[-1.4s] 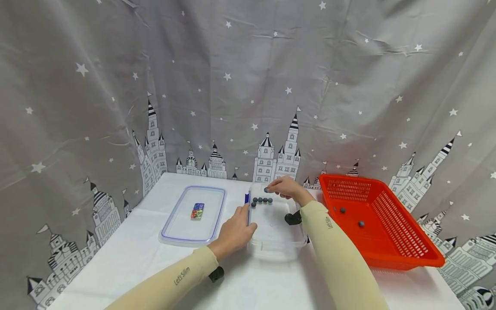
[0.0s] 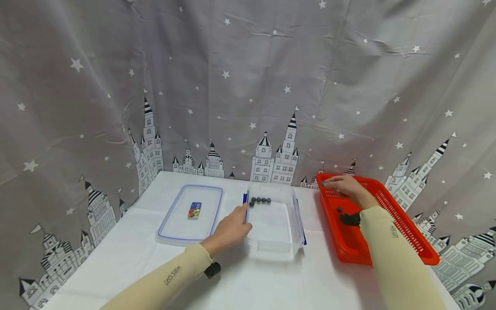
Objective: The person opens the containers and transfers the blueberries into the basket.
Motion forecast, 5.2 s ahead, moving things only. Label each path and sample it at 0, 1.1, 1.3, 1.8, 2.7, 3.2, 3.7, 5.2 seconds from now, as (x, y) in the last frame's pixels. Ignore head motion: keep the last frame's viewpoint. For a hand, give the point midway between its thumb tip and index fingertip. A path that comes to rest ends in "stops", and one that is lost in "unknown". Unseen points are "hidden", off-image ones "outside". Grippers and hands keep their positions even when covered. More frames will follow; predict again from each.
blueberry: (323, 183) (347, 209) (349, 211) (356, 216) stops
right hand: (314, 184) (342, 211) (344, 213) (327, 199) (286, 183) (266, 186) (260, 190) (261, 203)

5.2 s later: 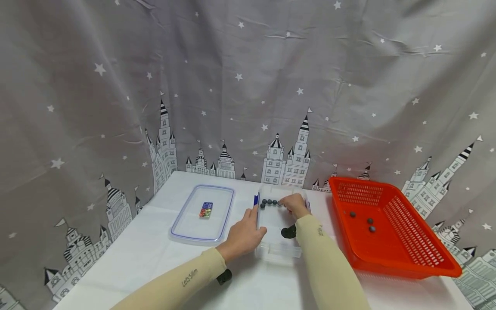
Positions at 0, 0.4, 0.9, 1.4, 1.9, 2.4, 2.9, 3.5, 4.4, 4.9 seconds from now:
blueberry: (279, 203) (279, 203) (276, 205) (276, 206) (276, 206) (274, 197) (283, 191) (309, 183) (352, 200) (357, 212)
right hand: (272, 204) (272, 205) (270, 207) (268, 208) (268, 208) (265, 198) (274, 192) (300, 185) (341, 203) (350, 213)

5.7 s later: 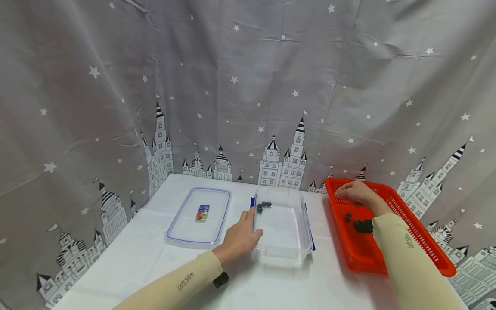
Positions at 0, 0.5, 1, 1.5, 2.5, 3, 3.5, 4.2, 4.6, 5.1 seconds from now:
right hand: (326, 193) (309, 186) (292, 187) (275, 190) (257, 199) (255, 204) (255, 208) (254, 210) stops

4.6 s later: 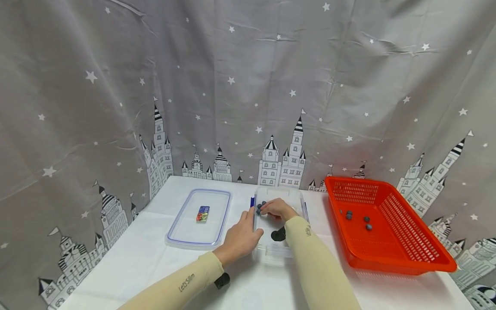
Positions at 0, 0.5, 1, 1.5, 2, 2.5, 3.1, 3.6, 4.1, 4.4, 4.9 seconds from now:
blueberry: (260, 211) (260, 212) (260, 210) (262, 205) (269, 195) (286, 186) (317, 182) (339, 190) (346, 206) (346, 208) hidden
right hand: (251, 212) (251, 213) (252, 211) (255, 205) (262, 195) (278, 186) (310, 183) (330, 191) (342, 206) (342, 208) (333, 200)

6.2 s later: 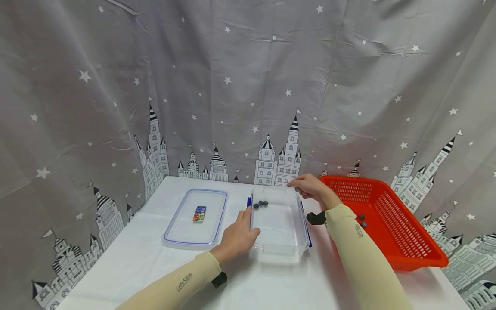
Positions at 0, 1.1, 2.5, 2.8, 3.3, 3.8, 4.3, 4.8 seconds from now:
right hand: (278, 186) (261, 192) (258, 200) (258, 204) (256, 206) stops

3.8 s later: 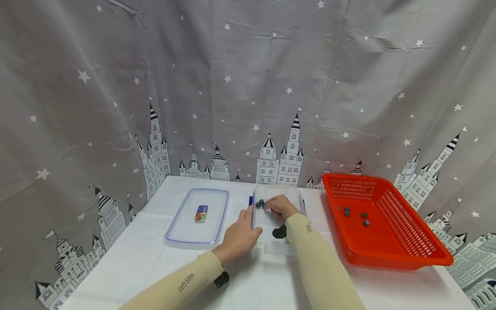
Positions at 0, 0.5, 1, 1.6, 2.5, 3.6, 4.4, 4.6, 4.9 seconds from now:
blueberry: (264, 206) (264, 206) (263, 207) (264, 200) (274, 186) (313, 179) (344, 197) (346, 200) (344, 215)
right hand: (256, 206) (255, 207) (256, 207) (257, 202) (267, 186) (306, 180) (335, 197) (337, 203) (338, 204)

